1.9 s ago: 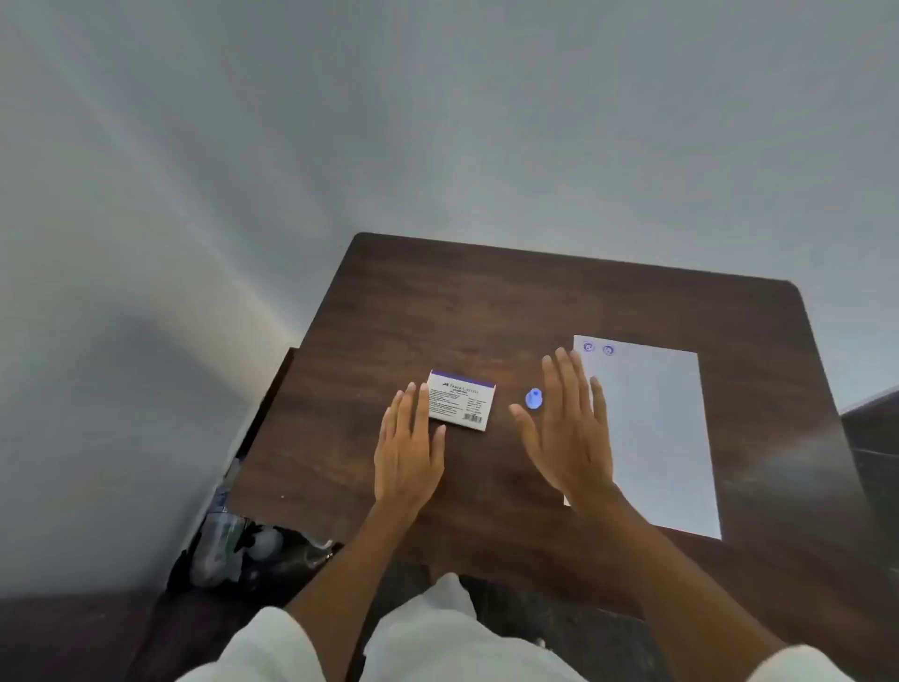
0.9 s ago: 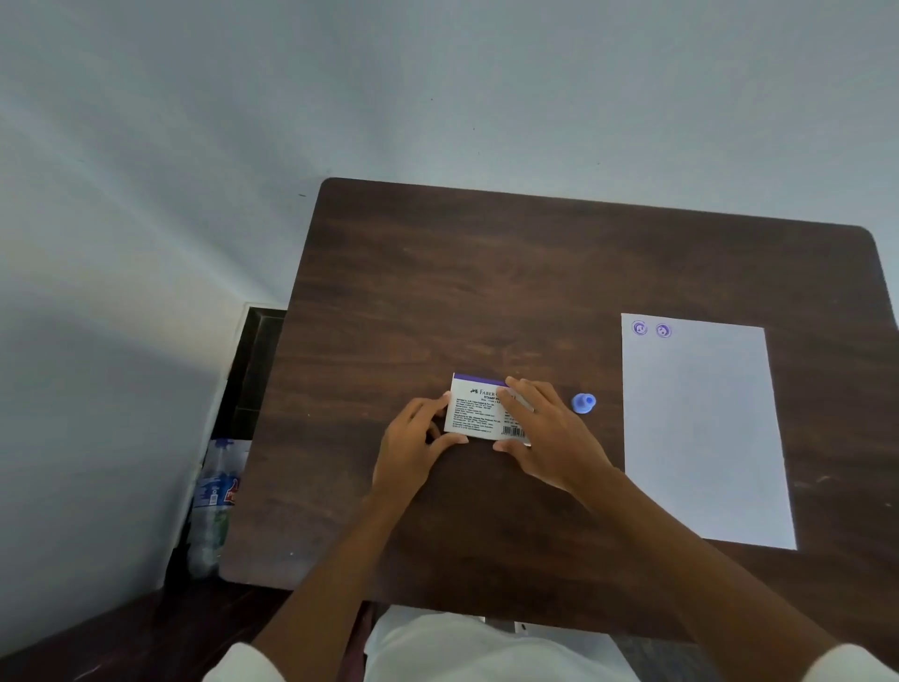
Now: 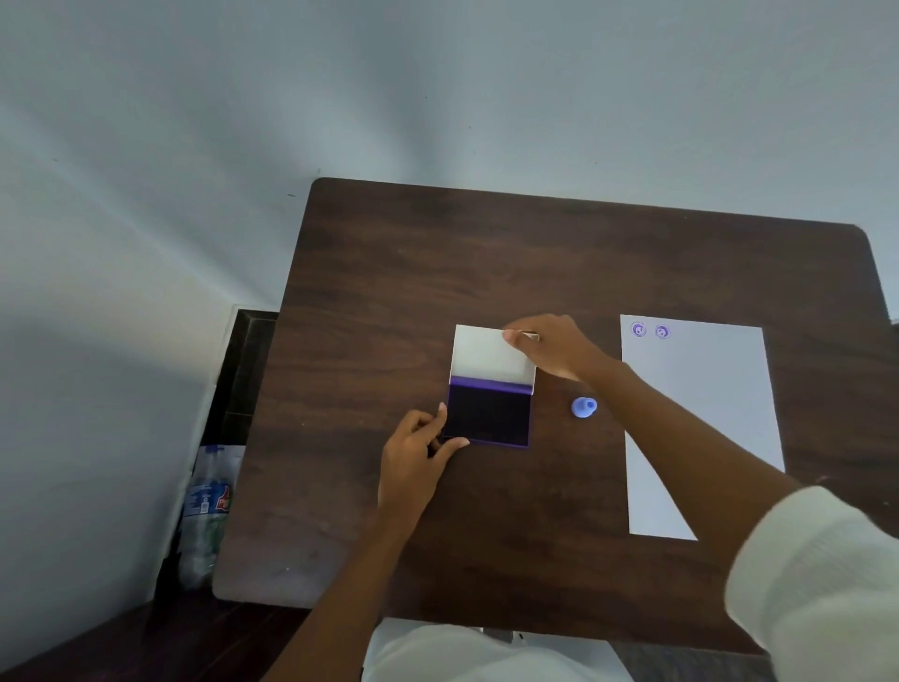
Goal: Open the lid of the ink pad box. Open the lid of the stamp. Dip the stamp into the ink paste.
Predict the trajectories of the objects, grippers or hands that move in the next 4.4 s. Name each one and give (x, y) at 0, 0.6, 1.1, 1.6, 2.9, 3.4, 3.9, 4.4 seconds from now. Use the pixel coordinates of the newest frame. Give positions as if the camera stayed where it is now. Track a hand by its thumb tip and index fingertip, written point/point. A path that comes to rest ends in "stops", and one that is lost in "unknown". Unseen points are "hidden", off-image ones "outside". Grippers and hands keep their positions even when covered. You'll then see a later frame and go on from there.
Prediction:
small blue stamp: (584, 406) (584, 406) (588, 407) (597, 422) (619, 417) (497, 409) (486, 413) (484, 412)
left hand: (461, 440)/(445, 408) (469, 436)/(435, 397) (574, 433)/(566, 406) (590, 435)/(574, 415) (534, 425)/(523, 401) (470, 443)/(435, 389) (472, 439)/(440, 396) (472, 439)/(439, 398)
right hand: (509, 331)/(504, 336) (596, 349)/(595, 343) (585, 409)/(587, 400) (596, 422)/(601, 415) (620, 419)/(620, 405) (501, 425)/(495, 401) (498, 444)/(484, 410) (493, 432)/(480, 404)

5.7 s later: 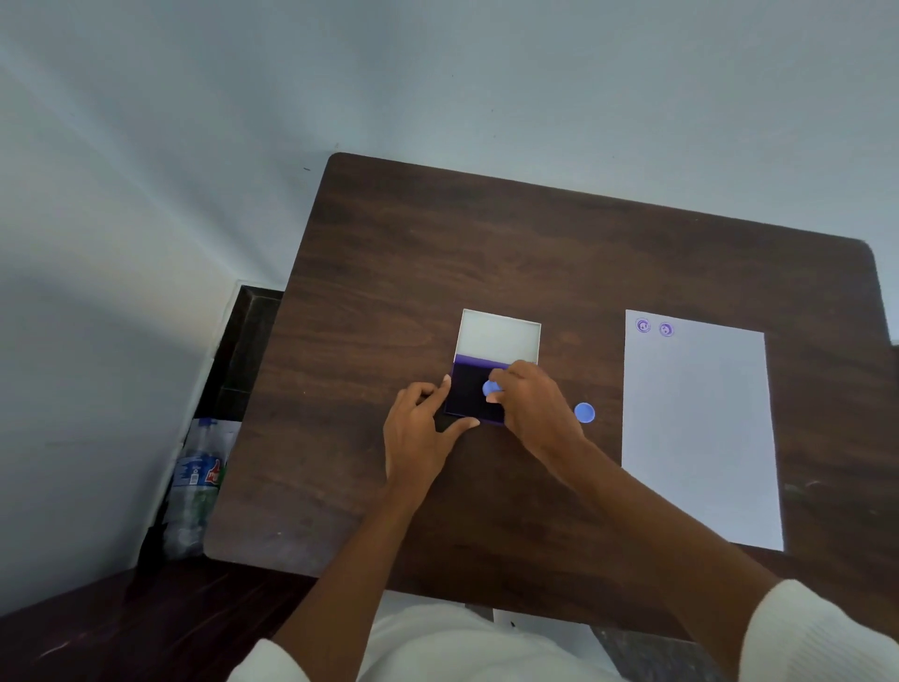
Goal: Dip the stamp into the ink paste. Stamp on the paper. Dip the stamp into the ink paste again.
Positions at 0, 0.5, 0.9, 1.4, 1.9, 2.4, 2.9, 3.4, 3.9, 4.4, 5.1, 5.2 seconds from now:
small blue stamp: (492, 389) (635, 377) (735, 373) (745, 335) (699, 328) (688, 330) (688, 329) (833, 327) (744, 394) (549, 399) (566, 393) (568, 393)
left hand: (472, 416)/(442, 378) (462, 417)/(434, 386) (633, 465)/(627, 450) (654, 455)/(648, 444) (654, 460)/(647, 445) (658, 454)/(646, 444) (654, 462)/(647, 446) (656, 458)/(656, 439) (596, 435)/(591, 414) (510, 427)/(444, 368) (502, 417)/(440, 355) (503, 417)/(441, 353)
right hand: (495, 396)/(493, 380) (646, 389)/(631, 372) (750, 378)/(730, 363) (749, 332)/(747, 329) (703, 324)/(701, 328) (703, 344)/(703, 338) (700, 344)/(698, 339) (838, 324)/(819, 324) (751, 400)/(737, 385) (548, 396)/(548, 388) (498, 424)/(488, 392) (494, 419)/(487, 391)

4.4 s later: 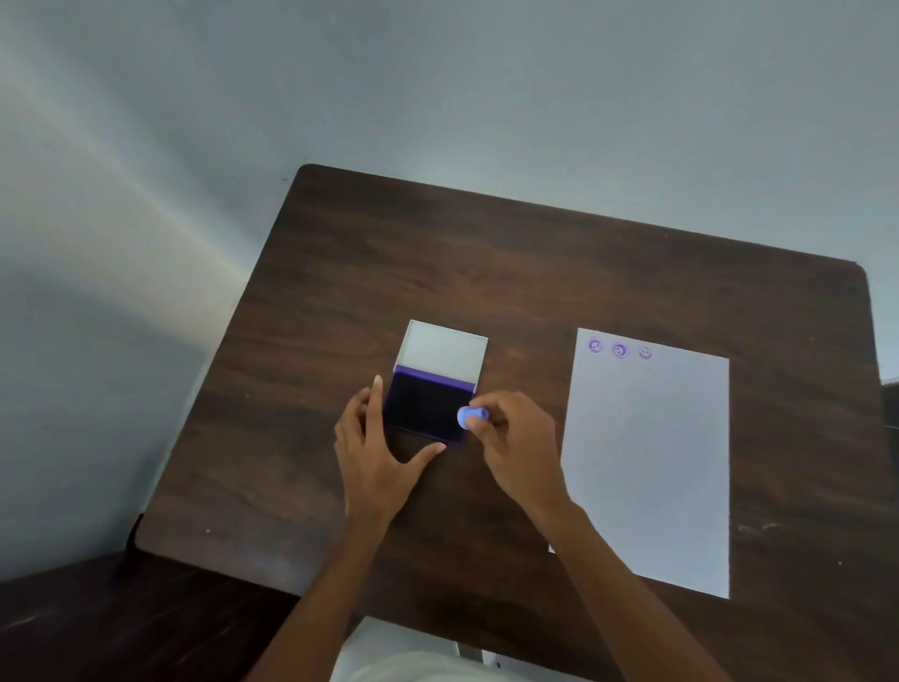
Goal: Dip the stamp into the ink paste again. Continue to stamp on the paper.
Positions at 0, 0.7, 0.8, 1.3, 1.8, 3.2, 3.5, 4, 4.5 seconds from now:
small blue stamp: (472, 416) (483, 411) (485, 410) (493, 405) (670, 381) (651, 349) (645, 351) (678, 335) (724, 405)
left hand: (439, 442)/(375, 378) (433, 431)/(378, 365) (433, 432)/(379, 364) (436, 446)/(385, 383) (596, 510)/(608, 494) stops
right hand: (470, 413)/(474, 404) (434, 438)/(423, 405) (430, 433)/(422, 404) (506, 409)/(499, 398) (674, 380)/(675, 376) (654, 363)/(651, 346) (666, 373)/(653, 353) (681, 347)/(670, 335) (717, 408)/(718, 394)

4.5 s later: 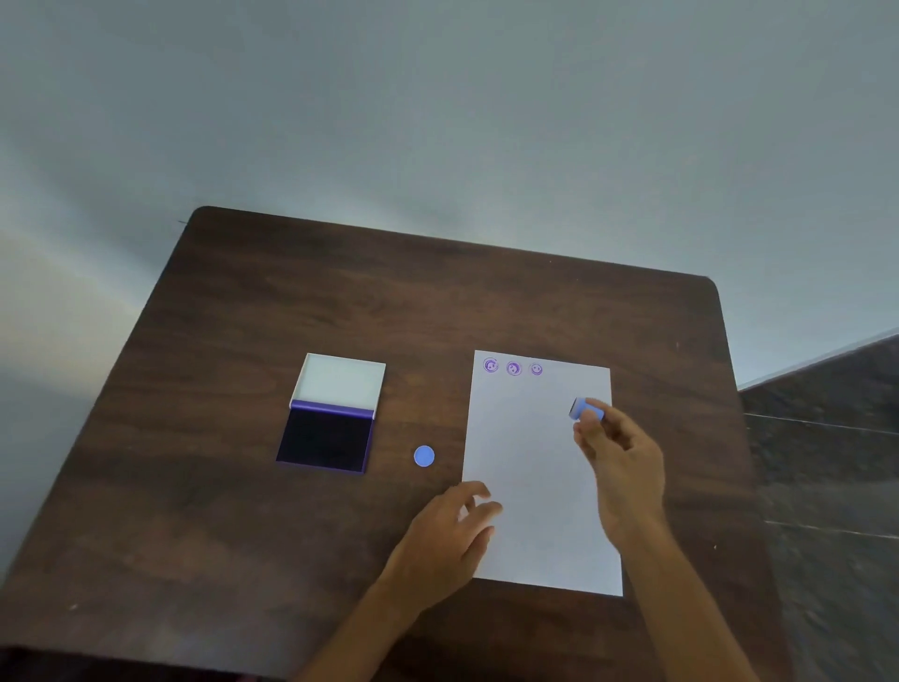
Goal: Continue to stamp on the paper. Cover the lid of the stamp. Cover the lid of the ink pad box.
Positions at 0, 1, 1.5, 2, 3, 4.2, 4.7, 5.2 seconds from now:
purple ink pad box with white hinged lid: (333, 412) (333, 412) (333, 412) (333, 412) (333, 412) (318, 437) (327, 437) (330, 438)
small blue stamp: (584, 411) (423, 453) (418, 452) (428, 453) (414, 454) stops
left hand: (492, 527)/(499, 507) (426, 463)/(423, 440) unknown
right hand: (584, 414)/(587, 401) (427, 459)/(425, 445) (422, 456)/(419, 445) (428, 463)/(435, 448) (399, 413)/(418, 394) (358, 438)/(361, 419) (348, 481)/(352, 450) (329, 485)/(340, 457)

